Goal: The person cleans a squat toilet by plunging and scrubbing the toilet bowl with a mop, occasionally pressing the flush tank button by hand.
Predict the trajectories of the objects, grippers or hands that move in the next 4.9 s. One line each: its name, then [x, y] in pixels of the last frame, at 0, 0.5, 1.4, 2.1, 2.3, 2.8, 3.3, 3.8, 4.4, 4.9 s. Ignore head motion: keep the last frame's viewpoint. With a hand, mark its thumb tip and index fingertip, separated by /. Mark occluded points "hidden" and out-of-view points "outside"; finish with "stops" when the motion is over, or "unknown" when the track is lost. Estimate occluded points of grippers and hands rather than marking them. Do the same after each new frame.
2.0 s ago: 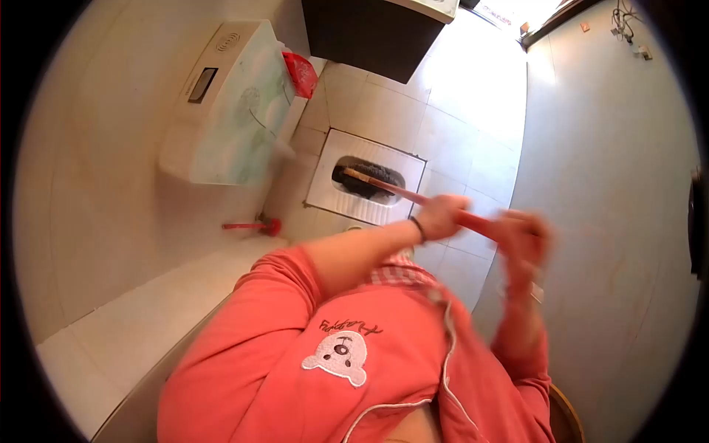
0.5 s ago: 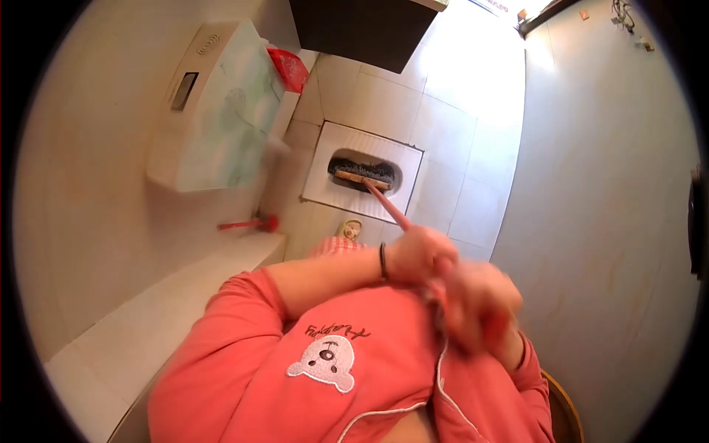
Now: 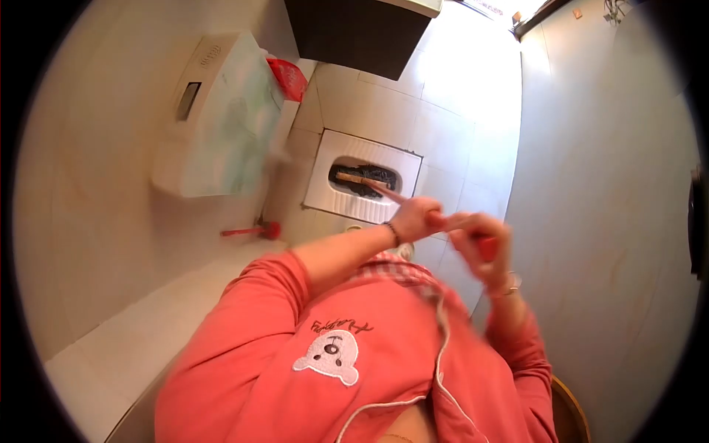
red-handled string mop: [390, 195] [386, 195] [386, 204] [376, 198] [377, 201] [388, 200] [384, 162] [438, 180] [435, 228] [437, 228]
left hand: [448, 226]/[439, 220] [457, 229]/[450, 222] [439, 228]/[432, 222] [432, 230]/[427, 225] [427, 236]/[416, 230] [451, 226]/[445, 218] [455, 179]/[451, 176] [492, 212]/[491, 212] [470, 288]/[469, 287] [518, 305]/[514, 296]
right hand: [463, 237]/[470, 244] [485, 245]/[498, 255] [472, 255]/[479, 260] [440, 266]/[456, 274] [418, 265]/[435, 270] [497, 240]/[507, 253] [554, 185]/[546, 195] [576, 233]/[577, 234] [541, 331]/[545, 330] [620, 417]/[606, 402]

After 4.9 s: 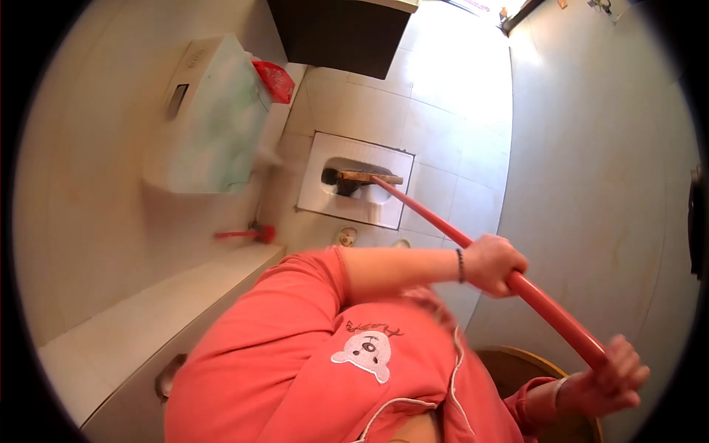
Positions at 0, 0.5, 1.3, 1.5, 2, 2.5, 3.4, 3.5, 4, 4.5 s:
red-handled string mop: [417, 207] [364, 201] [395, 222] [396, 200] [371, 197] [390, 193] [378, 194] [382, 189] [364, 180] [361, 181]
left hand: [511, 288]/[506, 278] [409, 234]/[404, 229] [514, 306]/[495, 298] [471, 249]/[464, 239] [421, 242]/[412, 236] [452, 229]/[447, 213] [415, 224]/[405, 220] [438, 216]/[433, 210] [413, 202]/[410, 199] [413, 197]/[407, 197]
right hand: [633, 403]/[616, 388] [431, 268]/[442, 276] unknown

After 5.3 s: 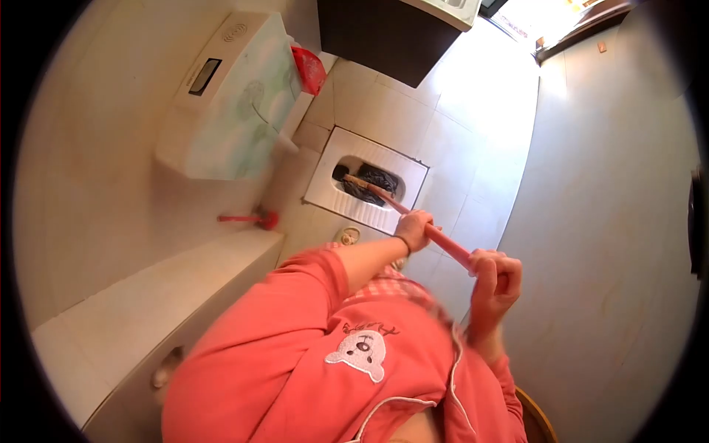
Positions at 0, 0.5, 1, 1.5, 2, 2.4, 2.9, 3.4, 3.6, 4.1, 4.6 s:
red-handled string mop: [397, 206] [396, 207] [418, 204] [390, 203] [420, 220] [395, 215] [400, 246] [392, 220] [379, 236] [392, 213] [392, 217]
left hand: [443, 234]/[433, 231] [433, 237]/[427, 232] [464, 228]/[465, 223] [424, 227]/[421, 222] [531, 275]/[524, 264] [437, 242]/[438, 218] [358, 224]/[357, 208] [312, 218]/[311, 211] [291, 194]/[285, 177] [218, 108]/[204, 87] [223, 105]/[202, 82]
right hand: [502, 263]/[503, 268] [472, 272]/[478, 282] [566, 277]/[558, 295] [442, 259]/[455, 267] [618, 331]/[591, 343] [513, 269]/[515, 288] [651, 279]/[622, 298] [465, 210]/[473, 229] [567, 245]/[565, 271] [431, 236]/[441, 243] [428, 250]/[437, 259]

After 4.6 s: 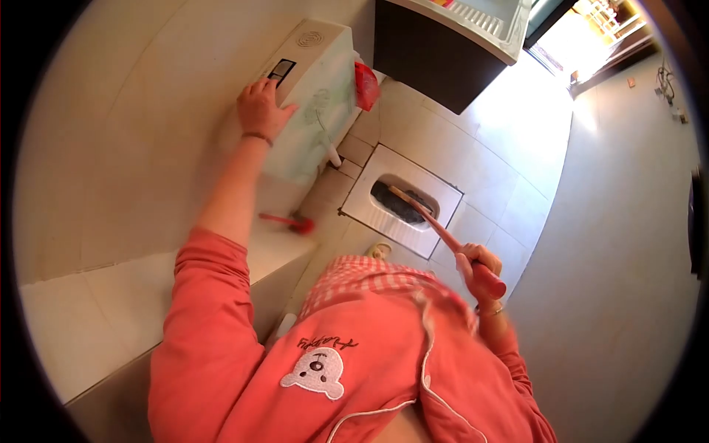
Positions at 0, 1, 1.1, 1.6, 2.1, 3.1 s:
red-handled string mop: [431, 220] [442, 234] [446, 238] [447, 232] [445, 265] [435, 226]
left hand: [291, 104]/[274, 79] [297, 92]/[277, 78] [298, 92]/[280, 78] [453, 268]/[450, 272] [441, 296]/[437, 296] [432, 225]/[431, 227]
right hand: [458, 254]/[465, 261] [468, 291]/[474, 300] [465, 299]/[474, 307] [456, 327]/[463, 336] [439, 369]/[448, 380] [478, 322]/[479, 336]

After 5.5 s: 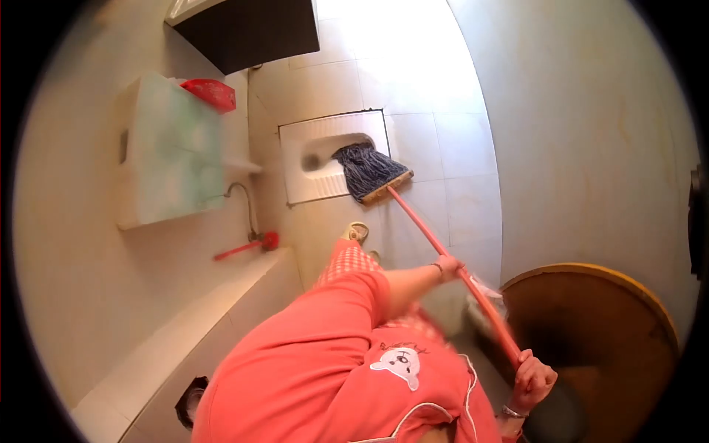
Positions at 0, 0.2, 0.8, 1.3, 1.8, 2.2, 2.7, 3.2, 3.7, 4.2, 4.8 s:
red-handled string mop: [425, 230] [421, 228] [389, 201] [366, 185] [332, 181] [342, 197] [348, 187] [318, 191] [342, 189] [350, 191] [352, 196]
left hand: [459, 265]/[457, 265] [456, 258]/[454, 257] [432, 230]/[429, 228] [400, 187]/[395, 194] [392, 179]/[387, 192] [390, 214]/[387, 218] [385, 195]/[384, 200] [389, 173]/[383, 194] [376, 199]/[372, 206] [386, 210]/[383, 214] [387, 217]/[386, 220]
right hand: [535, 371]/[531, 389] [538, 359]/[535, 374] [548, 353]/[535, 370] [515, 310]/[515, 325] [520, 382]/[541, 383] [401, 307]/[407, 312] [417, 272]/[423, 281] unknown

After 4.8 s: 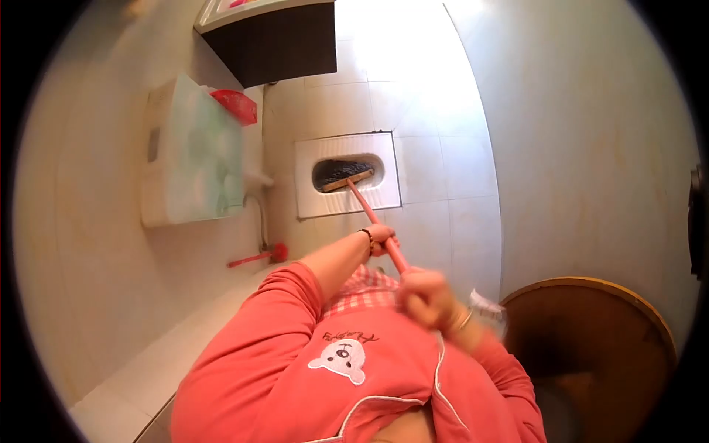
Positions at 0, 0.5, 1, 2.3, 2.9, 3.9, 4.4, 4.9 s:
red-handled string mop: [369, 210] [361, 202] [345, 208] [372, 209] [376, 207] [379, 215] [398, 200] [366, 195]
left hand: [395, 232]/[395, 235] [387, 204]/[385, 210] [390, 198]/[385, 211] [395, 215]/[392, 220] [413, 210]/[410, 215] [404, 231]/[400, 233] [444, 212]/[444, 215] [401, 209]/[397, 211]
right hand: [413, 298]/[406, 302] [442, 295]/[434, 294] outside [420, 292]/[411, 294] [488, 338]/[490, 344] [423, 298]/[415, 300] [569, 340]/[565, 354] [417, 258]/[409, 261]

